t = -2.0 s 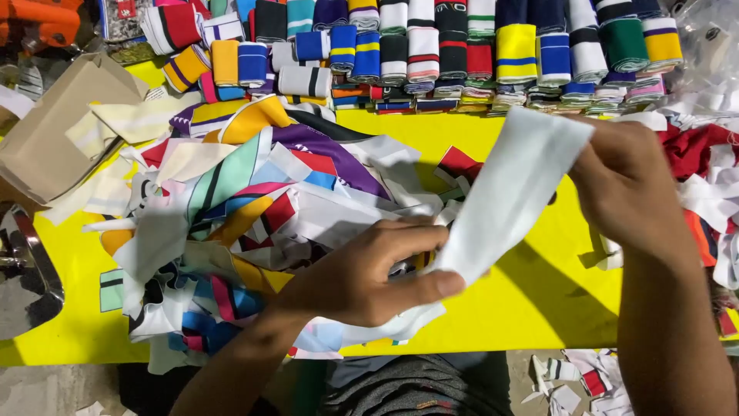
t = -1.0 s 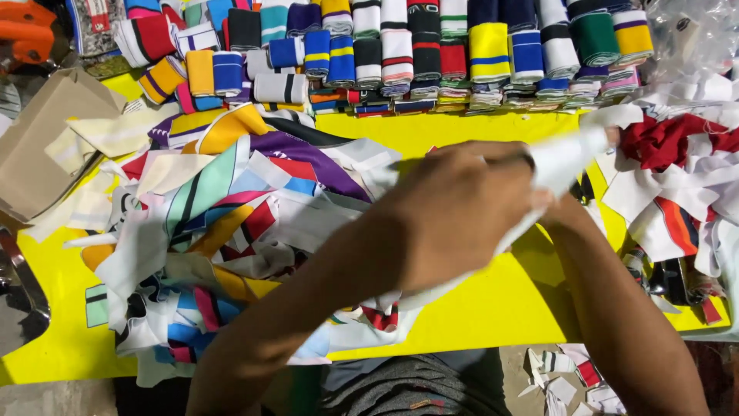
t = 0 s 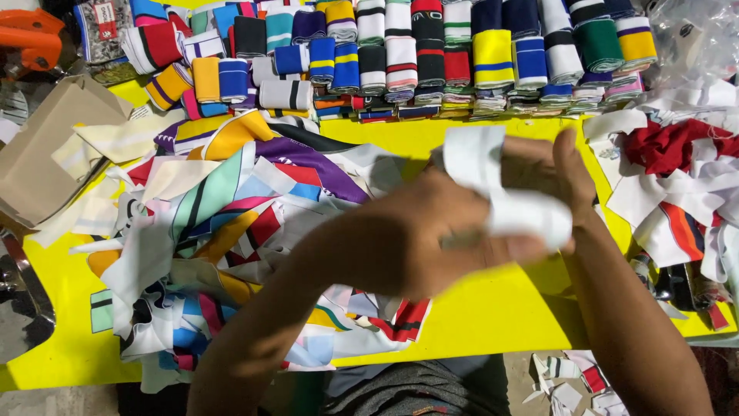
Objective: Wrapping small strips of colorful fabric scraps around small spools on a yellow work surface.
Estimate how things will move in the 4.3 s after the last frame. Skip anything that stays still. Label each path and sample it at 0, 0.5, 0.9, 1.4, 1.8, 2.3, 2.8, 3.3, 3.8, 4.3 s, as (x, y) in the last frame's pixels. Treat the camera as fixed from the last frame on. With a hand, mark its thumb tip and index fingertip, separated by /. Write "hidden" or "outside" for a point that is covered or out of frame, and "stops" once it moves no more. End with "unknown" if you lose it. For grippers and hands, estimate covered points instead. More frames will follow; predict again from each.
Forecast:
mint green fabric strip with black stripe and white back: (497, 191) (465, 219) (454, 216) (450, 221) (449, 215) (447, 210) (448, 216) (448, 216) (448, 215) (451, 208)
left hand: (525, 258)/(491, 270) (463, 205)/(434, 170) (440, 173)/(445, 149) (434, 166)/(436, 133) (434, 170)/(432, 156) (416, 165)/(426, 157) (426, 173)/(429, 149) (422, 169)/(426, 159) (429, 175)/(432, 163) (433, 170)/(439, 157)
right hand: (567, 132)/(463, 152) (484, 161)/(454, 159) (449, 178)/(435, 139) (441, 178)/(429, 160) (449, 165)/(444, 152) (455, 171)/(445, 154) (465, 168)/(441, 156) (450, 171)/(444, 157) (446, 178)/(437, 162) (461, 169)/(455, 149)

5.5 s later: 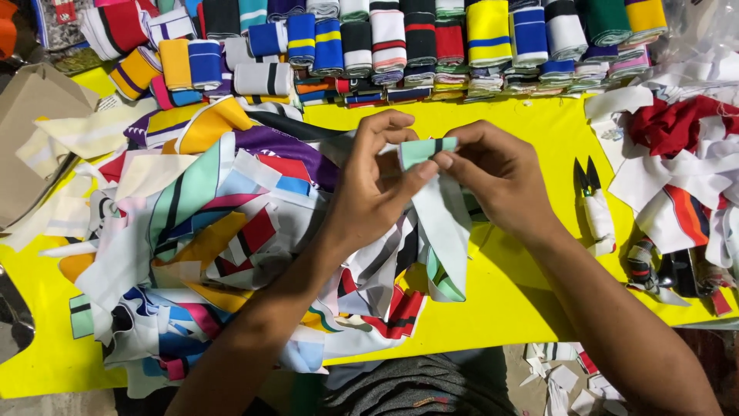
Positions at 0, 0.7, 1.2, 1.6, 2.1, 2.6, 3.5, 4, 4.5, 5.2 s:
mint green fabric strip with black stripe and white back: (436, 196) (440, 177) (427, 177) (429, 175) (428, 174) (429, 180) (428, 179) (428, 180) (429, 179) (427, 185)
left hand: (425, 164)/(408, 119) (421, 161)/(421, 117) (410, 154)/(412, 137) (410, 153)/(416, 139) (403, 161)/(414, 145) (415, 163)/(420, 151) (415, 159)/(417, 152) (419, 159)/(418, 148) (411, 156)/(415, 142) (417, 167)/(420, 144)
right hand: (442, 161)/(437, 146) (462, 135)/(470, 126) (442, 157)/(437, 145) (445, 153)/(438, 139) (444, 160)/(437, 144) (452, 154)/(436, 142) (438, 166)/(430, 147) (441, 163)/(433, 147) (448, 160)/(437, 144) (435, 168)/(432, 149)

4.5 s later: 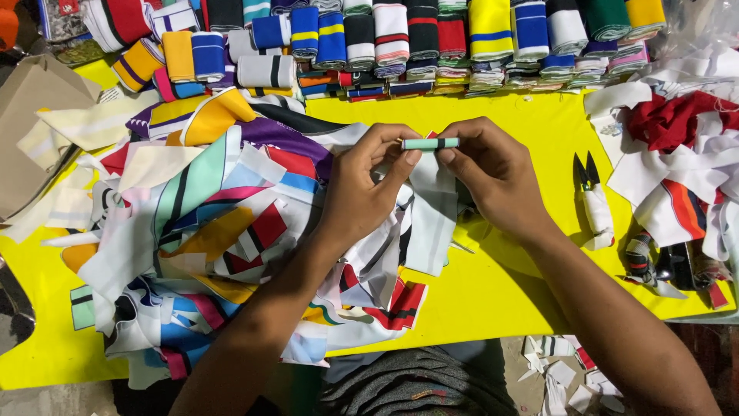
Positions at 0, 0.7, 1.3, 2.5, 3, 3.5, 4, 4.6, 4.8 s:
left hand: (414, 151)/(418, 137) (419, 161)/(423, 138) (416, 154)/(418, 144) (415, 169)/(413, 148) (416, 163)/(419, 149) (404, 151)/(420, 143) (414, 154)/(411, 125) stops
right hand: (449, 155)/(439, 139) (437, 163)/(434, 144) (442, 155)/(431, 138) (448, 161)/(434, 151) (439, 171)/(430, 151) (445, 163)/(441, 146) stops

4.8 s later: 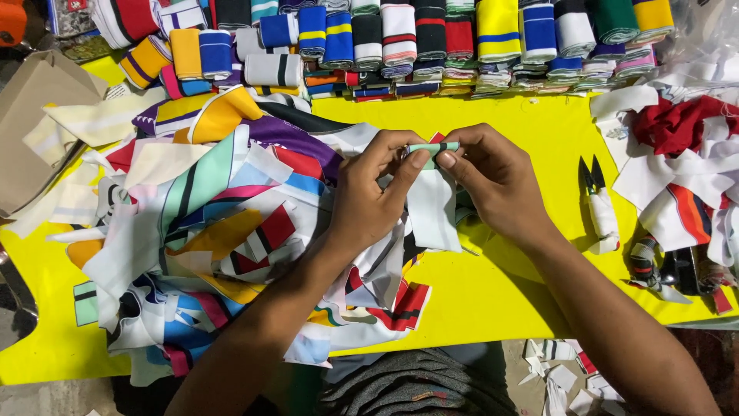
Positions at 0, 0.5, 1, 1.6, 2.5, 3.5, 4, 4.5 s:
mint green fabric strip with black stripe and white back: (432, 171) (430, 169) (431, 155) (436, 168) (434, 165) (431, 162) (431, 161) (429, 168)
left hand: (421, 154)/(424, 144) (424, 156)/(422, 145) (438, 164)/(423, 125) (424, 158)/(427, 142) (424, 159)/(424, 151) (419, 158)/(424, 146) (423, 163)/(420, 149) (421, 164)/(423, 149)
right hand: (448, 160)/(439, 142) (440, 164)/(431, 142) (450, 162)/(437, 143) (457, 155)/(446, 134) (448, 158)/(437, 143) (445, 160)/(437, 145) (446, 163)/(439, 142) (464, 160)/(443, 141)

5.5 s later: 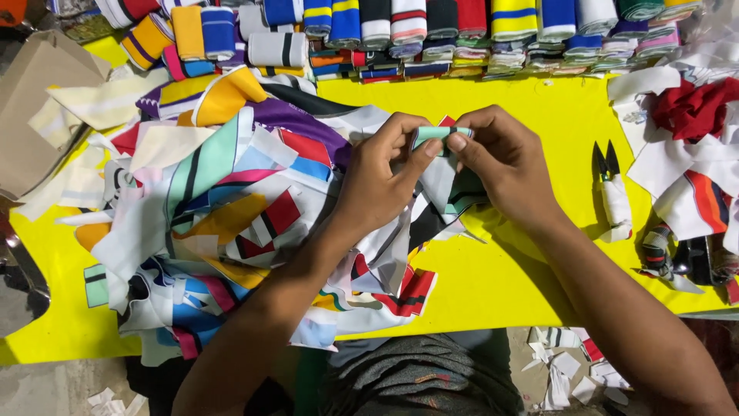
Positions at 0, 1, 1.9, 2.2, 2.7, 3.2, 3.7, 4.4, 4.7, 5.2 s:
left hand: (432, 145)/(431, 135) (420, 137)/(426, 120) (426, 142)/(428, 131) (426, 141)/(428, 131) (433, 144)/(433, 126) (430, 147)/(432, 128) stops
right hand: (455, 141)/(449, 129) (456, 143)/(450, 120) (456, 138)/(449, 107) (456, 136)/(436, 106) (459, 136)/(449, 116) stops

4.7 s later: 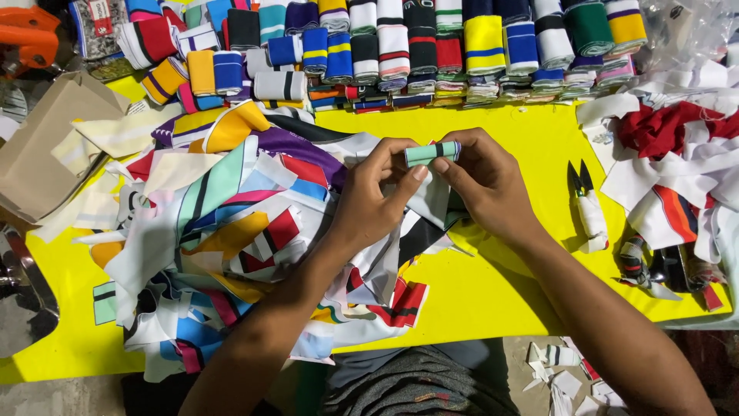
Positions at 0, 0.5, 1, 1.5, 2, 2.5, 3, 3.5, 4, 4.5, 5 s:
mint green fabric strip with black stripe and white back: (431, 154) (428, 158) (422, 161) (415, 153) (412, 157) (420, 160) (439, 157) (433, 161) (422, 155) (441, 168) (418, 144)
left hand: (419, 170)/(418, 152) (415, 168)/(418, 153) (414, 169)/(406, 141) (412, 161)/(406, 146) (415, 166)/(407, 154) (419, 172)/(414, 157) (419, 170)/(413, 141) (428, 169)/(425, 155) (415, 165)/(416, 152) (433, 188)/(428, 153) (406, 145)/(400, 132)
right hand: (440, 165)/(434, 142) (442, 165)/(435, 142) (450, 164)/(432, 144) (426, 171)/(418, 126) (429, 167)/(413, 139) (437, 166)/(424, 151) (458, 155)/(453, 134) (450, 165)/(443, 143) (440, 163)/(431, 151) (460, 172)/(463, 148) (436, 158)/(430, 135)

